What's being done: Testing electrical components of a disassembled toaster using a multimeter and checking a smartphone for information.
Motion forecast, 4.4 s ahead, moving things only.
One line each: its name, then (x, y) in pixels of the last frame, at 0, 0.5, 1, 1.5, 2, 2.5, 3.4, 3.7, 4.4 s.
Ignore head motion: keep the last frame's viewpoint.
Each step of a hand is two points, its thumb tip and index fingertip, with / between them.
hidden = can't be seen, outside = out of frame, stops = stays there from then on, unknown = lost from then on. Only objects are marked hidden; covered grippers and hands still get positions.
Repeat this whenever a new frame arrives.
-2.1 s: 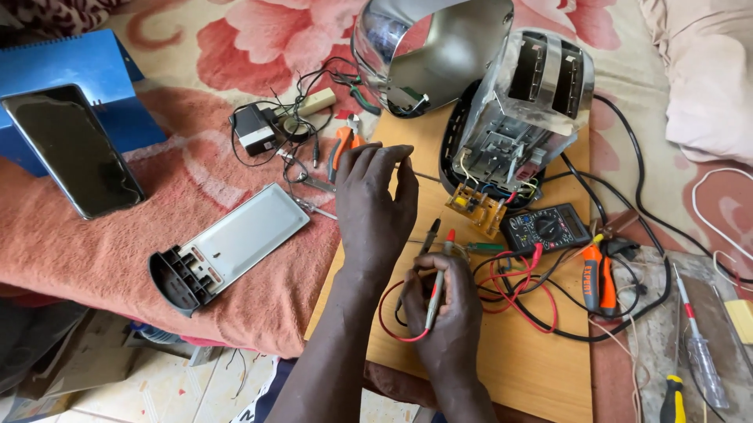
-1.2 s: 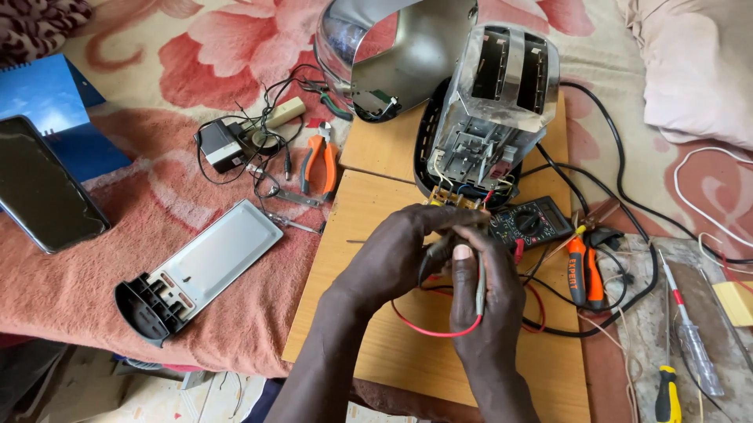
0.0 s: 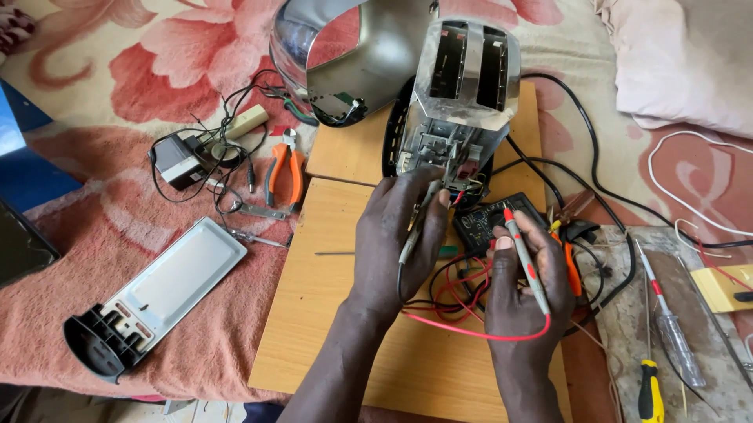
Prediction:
red multimeter probe: (526, 261) (538, 250) (522, 238) (505, 234) (503, 232) (496, 232) (492, 231) stops
black multimeter probe: (418, 224) (409, 217) (411, 235) (406, 226) (406, 223) (402, 222) (401, 219) (399, 219) (392, 218)
left hand: (442, 195)/(443, 175) (434, 191)/(435, 169) (434, 213)/(437, 199) (423, 220)/(424, 211) (426, 218)/(426, 211) (423, 215)/(421, 211) (422, 218)/(420, 213) (421, 217)/(421, 211) (414, 213)/(415, 204)
right hand: (507, 242)/(518, 215) (511, 233)/(514, 221) (494, 222)/(492, 215) (480, 221)/(475, 216) (477, 219)/(474, 213) (474, 218)/(470, 212) (468, 217)/(465, 213) stops

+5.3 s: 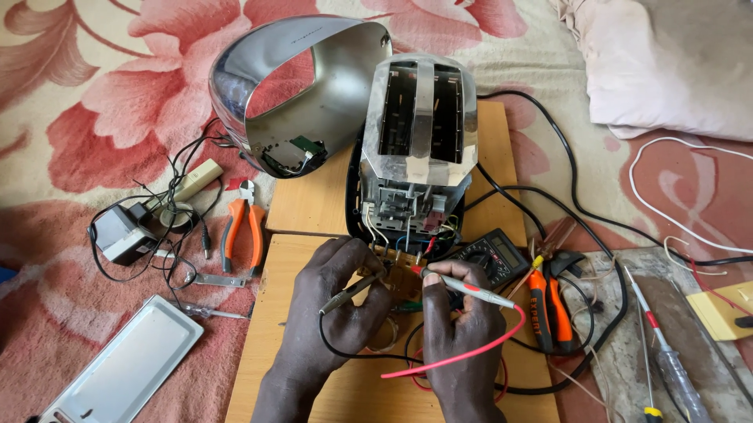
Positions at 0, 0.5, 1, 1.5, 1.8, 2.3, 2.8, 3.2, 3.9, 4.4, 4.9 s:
left hand: (376, 287)/(375, 281) (379, 290)/(378, 281) (377, 287)/(378, 280) (376, 287)/(377, 281) (377, 287)/(378, 280) (363, 307)/(374, 290) (367, 315)/(382, 300) (369, 309)/(381, 291) (374, 288)/(383, 277) (369, 285)/(376, 273) (375, 291)/(381, 277)
right hand: (432, 276)/(428, 273) (429, 279)/(426, 273) (429, 280)/(423, 275) (429, 281)/(424, 275) (429, 279)/(425, 275) (433, 284)/(428, 286) (427, 284)/(422, 285) stops

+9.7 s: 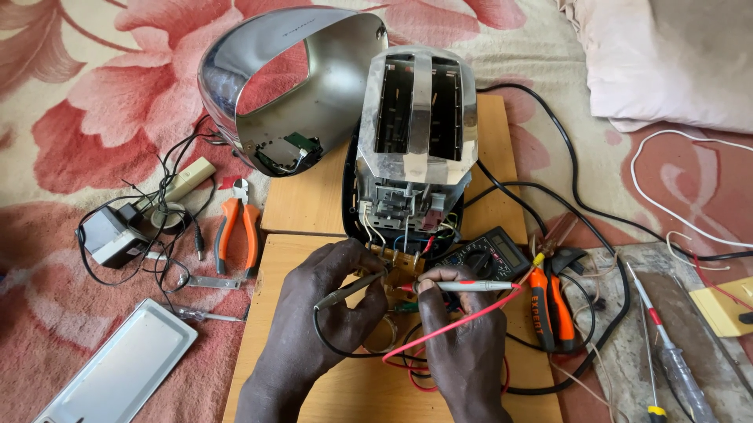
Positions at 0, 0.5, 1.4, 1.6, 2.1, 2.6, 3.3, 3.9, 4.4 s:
black multimeter probe: (348, 290) (349, 288) (349, 287) (350, 287) (351, 285) (352, 287) (350, 288) (342, 303) (345, 313)
left hand: (374, 288)/(378, 275) (375, 290)/(377, 273) (374, 288)/(377, 275) (373, 286)/(376, 275) (372, 285)/(377, 274) (373, 287)/(374, 279) (374, 287)/(377, 272) (377, 300)/(372, 292) (372, 325)/(380, 308)
right hand: (425, 284)/(418, 285) (426, 283)/(419, 284) (426, 283)/(419, 286) (426, 283)/(420, 286) (424, 283)/(418, 286) (424, 286)/(418, 288) (423, 285)/(417, 285) (438, 277)/(430, 276) (436, 277)/(428, 277)

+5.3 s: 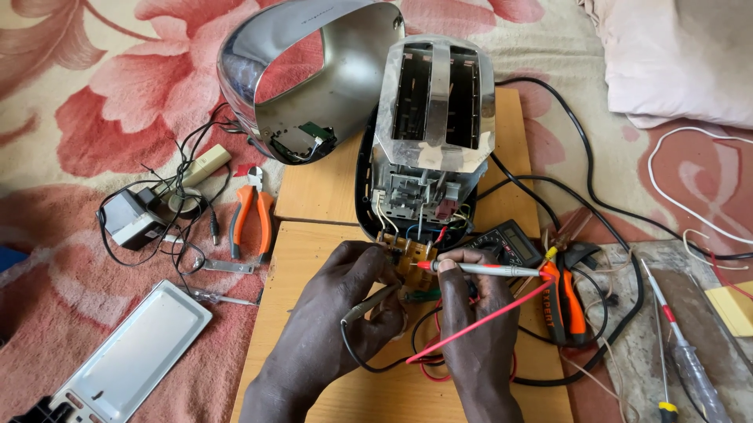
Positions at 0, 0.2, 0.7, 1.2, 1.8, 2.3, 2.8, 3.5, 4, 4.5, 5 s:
red multimeter probe: (478, 269) (476, 268) (471, 270) (468, 269) (467, 269) (468, 268) (467, 269) (468, 269) (497, 269) (505, 276) (503, 278)
left hand: (391, 304)/(393, 282) (393, 305)/(393, 283) (390, 309)/(396, 279) (392, 309)/(397, 277) (393, 306)/(395, 280) (397, 310)/(398, 281) (399, 307)/(398, 282) (395, 308)/(396, 280) (396, 302)/(403, 285) (399, 311)/(405, 296) (404, 300)/(407, 281)
right hand: (448, 264)/(441, 263) (443, 262)/(438, 259) (439, 262)/(432, 256) (436, 261)/(432, 257) (437, 262)/(430, 258) (435, 260)/(431, 256) (436, 262)/(431, 256) (436, 262)/(431, 258) (465, 259)/(457, 256) (472, 270)/(465, 265) (470, 271)/(462, 267)

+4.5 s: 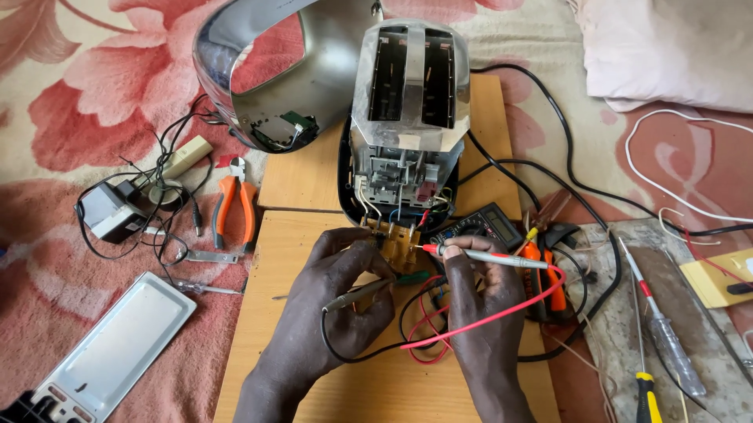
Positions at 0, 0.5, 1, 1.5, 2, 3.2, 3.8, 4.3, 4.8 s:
black multimeter probe: (358, 294) (359, 287) (356, 292) (369, 295) (372, 295) (376, 290) (377, 291) (380, 288) (381, 286)
left hand: (381, 292)/(386, 278) (386, 282)/(389, 263) (384, 287)/(387, 273) (392, 278)/(393, 262) (399, 280)/(398, 264) (405, 283)/(401, 266) stops

